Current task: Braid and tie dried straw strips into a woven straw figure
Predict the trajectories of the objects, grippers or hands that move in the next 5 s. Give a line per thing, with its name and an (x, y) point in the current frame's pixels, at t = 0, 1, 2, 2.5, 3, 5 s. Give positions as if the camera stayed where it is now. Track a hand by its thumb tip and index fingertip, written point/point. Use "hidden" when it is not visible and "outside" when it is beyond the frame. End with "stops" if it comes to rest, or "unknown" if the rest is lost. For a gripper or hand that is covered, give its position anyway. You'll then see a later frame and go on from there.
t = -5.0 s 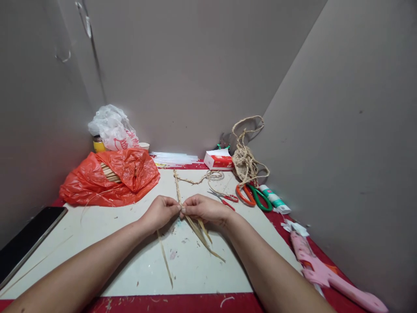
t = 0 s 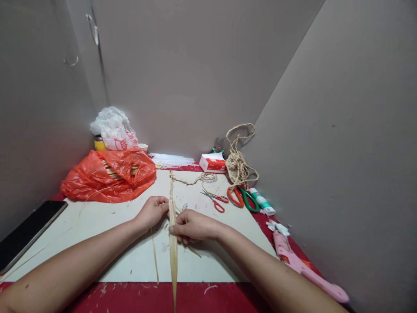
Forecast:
wide dried straw strip: (173, 248) (170, 261) (168, 256) (167, 256) (177, 262) (188, 251)
right hand: (171, 231)/(181, 240) (163, 230)/(173, 232) (169, 222)/(172, 225) (169, 221)/(173, 224) (170, 216)/(174, 221) (257, 177)/(243, 174)

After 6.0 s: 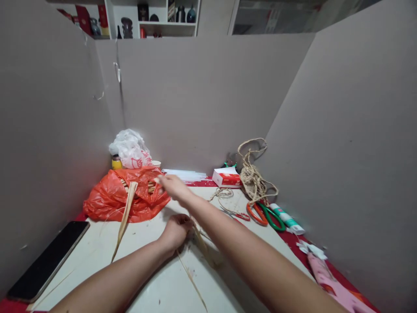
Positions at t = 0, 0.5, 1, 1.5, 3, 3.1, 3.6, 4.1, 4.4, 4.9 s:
right hand: (157, 180)/(159, 190) (200, 222)/(203, 224) (200, 224)/(197, 218) (202, 220)/(200, 226) (194, 232)/(196, 246) (196, 232)/(196, 247) (202, 208)/(204, 220) (189, 217)/(195, 232) (191, 219)/(196, 231) (194, 224)/(193, 230)

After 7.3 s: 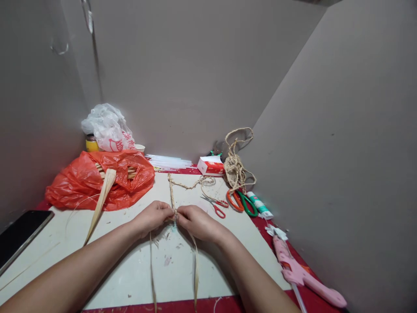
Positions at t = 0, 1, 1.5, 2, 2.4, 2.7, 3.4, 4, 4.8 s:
left hand: (177, 213)/(171, 219) (178, 213)/(173, 219) (177, 212)/(171, 214) (178, 213)/(173, 219) (172, 219)/(174, 223) (178, 224)/(181, 226) (173, 215)/(174, 223) (173, 219)/(169, 225) (178, 220)/(167, 222)
right hand: (178, 216)/(181, 226) (175, 224)/(173, 229) (183, 199)/(185, 210) (173, 211)/(177, 224) (176, 218)/(179, 227) (175, 219)/(181, 226) (173, 217)/(174, 224) (177, 221)/(177, 229) (175, 241)/(180, 251)

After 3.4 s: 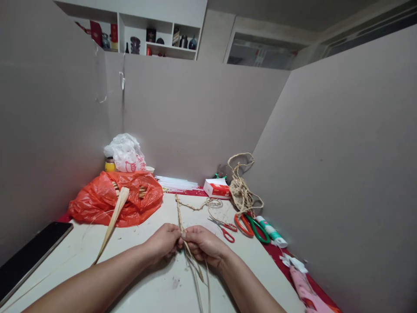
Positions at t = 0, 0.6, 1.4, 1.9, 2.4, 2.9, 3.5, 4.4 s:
left hand: (182, 233)/(183, 242) (181, 238)/(178, 244) (186, 238)/(176, 238) (189, 235)/(183, 241) (189, 232)/(181, 236) (188, 234)/(181, 238) (189, 234)/(184, 242) (191, 244)/(192, 245)
right hand: (181, 234)/(183, 242) (185, 241)/(185, 250) (184, 259)/(189, 270) (180, 226)/(183, 243) (194, 213)/(191, 223) (191, 241)/(192, 243) (182, 228)/(186, 243) (182, 238)/(189, 243)

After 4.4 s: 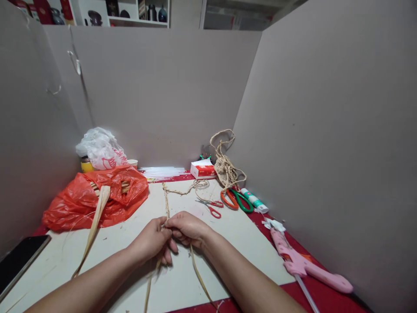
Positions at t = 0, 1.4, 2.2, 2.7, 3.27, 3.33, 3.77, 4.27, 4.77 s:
braided straw cord with loose strands: (167, 220) (168, 223) (169, 223) (168, 222) (169, 227) (168, 228) (167, 231) (169, 221) (170, 227)
left hand: (177, 232)/(179, 232) (171, 224)/(166, 234) (172, 225)/(167, 230) (172, 227)/(170, 230) (164, 230)/(164, 239) (164, 231)/(164, 240) (175, 268)/(174, 267) (174, 223)/(173, 230) (172, 226)/(173, 234)
right hand: (168, 228)/(174, 231) (172, 229)/(175, 237) (168, 244)/(168, 250) (167, 220)/(173, 236) (171, 230)/(173, 237) (171, 230)/(172, 238) (166, 232)/(174, 239) (166, 223)/(174, 235) (169, 230)/(173, 238)

